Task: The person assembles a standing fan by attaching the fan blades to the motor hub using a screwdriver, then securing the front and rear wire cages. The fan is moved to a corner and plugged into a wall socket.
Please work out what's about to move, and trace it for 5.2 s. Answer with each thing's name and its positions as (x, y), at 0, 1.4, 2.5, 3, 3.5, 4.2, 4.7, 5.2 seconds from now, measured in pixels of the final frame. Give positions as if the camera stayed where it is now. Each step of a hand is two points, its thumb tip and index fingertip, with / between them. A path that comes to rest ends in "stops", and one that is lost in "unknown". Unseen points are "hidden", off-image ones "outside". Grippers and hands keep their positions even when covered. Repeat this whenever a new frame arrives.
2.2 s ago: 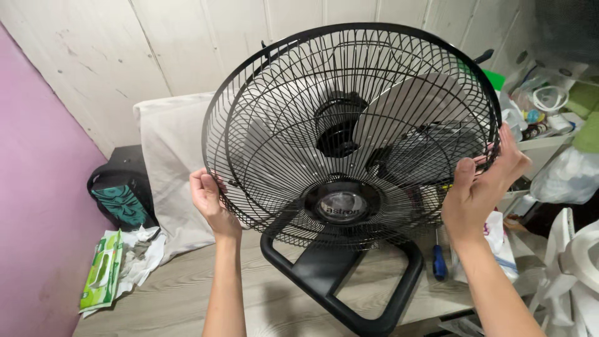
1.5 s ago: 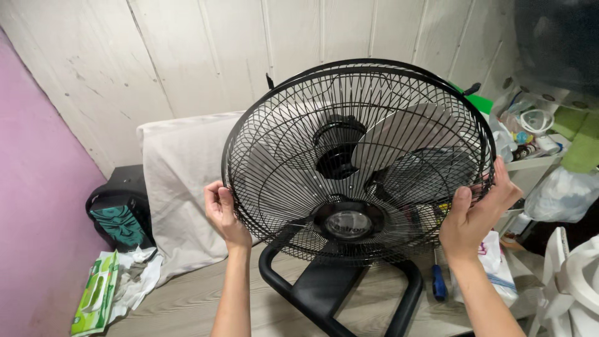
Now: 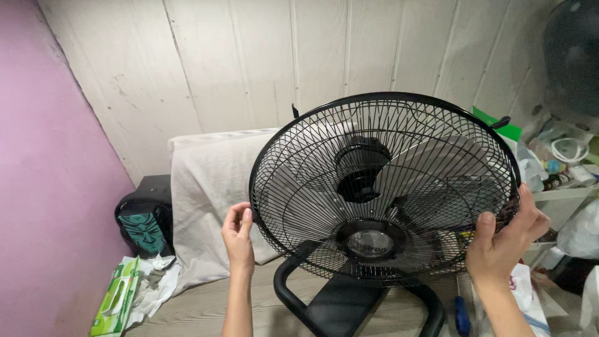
black wire front fan grille: (379, 192) (378, 205) (376, 199) (378, 205) (378, 207) (381, 209) (379, 203) (373, 200)
left hand: (247, 209)/(251, 206) (298, 116)/(294, 121) (305, 126)/(301, 128) (293, 132)/(294, 127) (293, 132)/(298, 124) (312, 168)/(278, 136) (302, 202)/(250, 176) (292, 209)/(246, 189)
right hand: (483, 211)/(522, 192) (479, 222)/(518, 201) (467, 128)/(467, 120) (423, 108)/(423, 103) (405, 104)/(404, 105) (403, 97)/(412, 100) (479, 228)/(528, 208) (475, 238)/(502, 221)

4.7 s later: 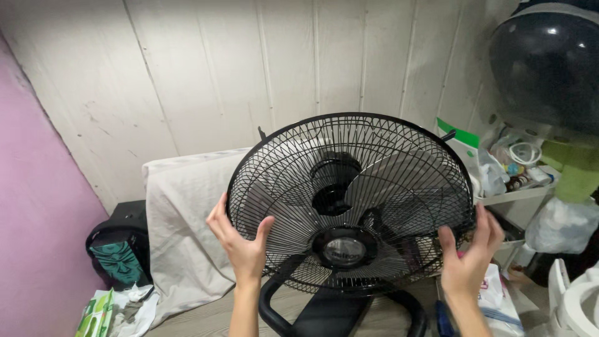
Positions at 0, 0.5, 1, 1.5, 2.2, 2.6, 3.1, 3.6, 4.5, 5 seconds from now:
left hand: (275, 215)/(224, 194) (267, 223)/(221, 207) (280, 200)/(228, 178) (300, 178)/(253, 150) (293, 174)/(251, 147) (303, 176)/(252, 136) (293, 175)/(270, 137) (294, 167)/(272, 127) (288, 171)/(280, 131) (346, 150)/(339, 112)
right hand: (441, 227)/(481, 205) (440, 237)/(463, 219) (404, 192)/(444, 159) (317, 154)/(323, 121) (307, 141)/(302, 123) (302, 153)/(302, 127) (296, 171)/(301, 127) (300, 157)/(302, 122) (350, 158)/(360, 119) (360, 155)/(380, 115)

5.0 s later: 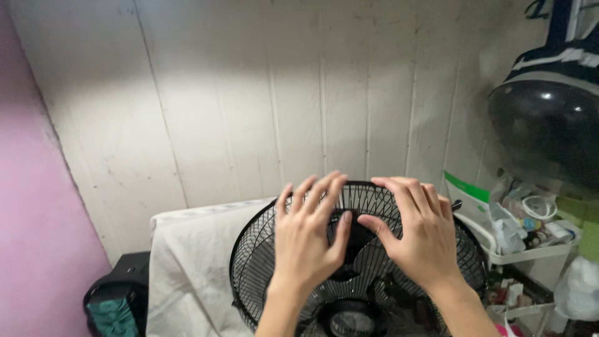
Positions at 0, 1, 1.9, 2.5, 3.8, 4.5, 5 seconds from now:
black wire front fan grille: (358, 276) (357, 263) (340, 272) (340, 273) (331, 275) (327, 277) (358, 279)
left hand: (347, 215)/(340, 178) (355, 195)/(359, 177) (443, 240)/(428, 192) (444, 237)/(429, 196) (264, 299)/(236, 292) (256, 301)/(236, 295) (245, 314)/(251, 297)
right hand: (361, 219)/(379, 181) (413, 241)/(444, 195) (419, 252)/(457, 207) (426, 248)/(458, 213) (267, 304)/(240, 240) (259, 308)/(240, 245) (237, 277)/(234, 237)

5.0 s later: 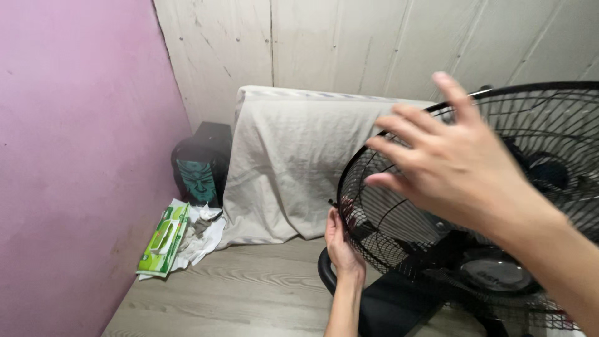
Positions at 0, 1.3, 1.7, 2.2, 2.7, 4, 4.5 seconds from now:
black wire front fan grille: (487, 225) (513, 236) (514, 236) (512, 230) (584, 239) (486, 200) (486, 199)
black electric floor fan: (477, 234) (477, 234) (477, 234) (477, 234) (477, 234) (446, 214) (444, 214)
left hand: (335, 214)/(341, 199) (333, 208)/(345, 205) (330, 205)/(345, 213) (337, 224)/(336, 203) (548, 183)/(519, 119) outside outside
right hand: (369, 183)/(377, 133) (492, 175)/(544, 89) (495, 173)/(554, 87) (505, 169)/(557, 78) outside outside/(593, 287) outside/(595, 287)

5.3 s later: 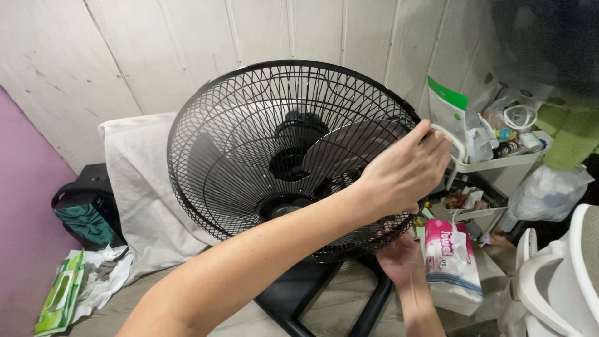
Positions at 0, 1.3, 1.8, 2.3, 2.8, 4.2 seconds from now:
black wire front fan grille: (295, 167) (290, 175) (252, 169) (255, 174) (215, 168) (229, 183)
black electric floor fan: (299, 187) (304, 186) (296, 187) (295, 187) (275, 186) (281, 189)
left hand: (408, 202)/(436, 145) (156, 139)/(169, 130) (190, 116)/(198, 126) (239, 115)/(251, 116) (277, 137)/(283, 123) (285, 104)/(285, 103)
right hand: (398, 230)/(399, 212) (397, 105)/(392, 99) (249, 75)/(254, 68) (225, 59)/(249, 69) (220, 67)/(248, 86) (225, 77)/(253, 93)

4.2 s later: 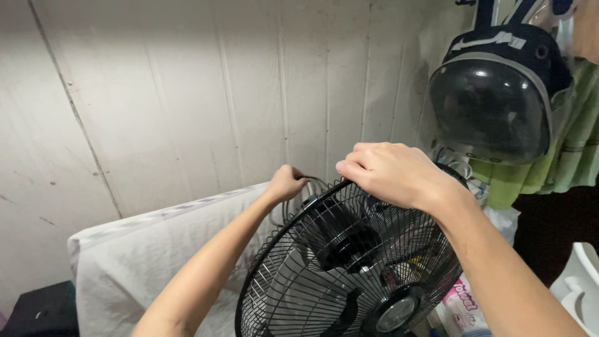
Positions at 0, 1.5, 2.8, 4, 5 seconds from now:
black wire front fan grille: (365, 271) (363, 252) (364, 245) (370, 257) outside
black electric floor fan: (356, 267) (361, 269) (367, 270) (381, 277) outside
left hand: (308, 179)/(304, 178) outside/(255, 319) outside/(314, 311) outside/(296, 328) outside
right hand: (343, 168)/(351, 179) (358, 146)/(362, 163) (348, 160)/(377, 164) (373, 158)/(396, 169) unknown

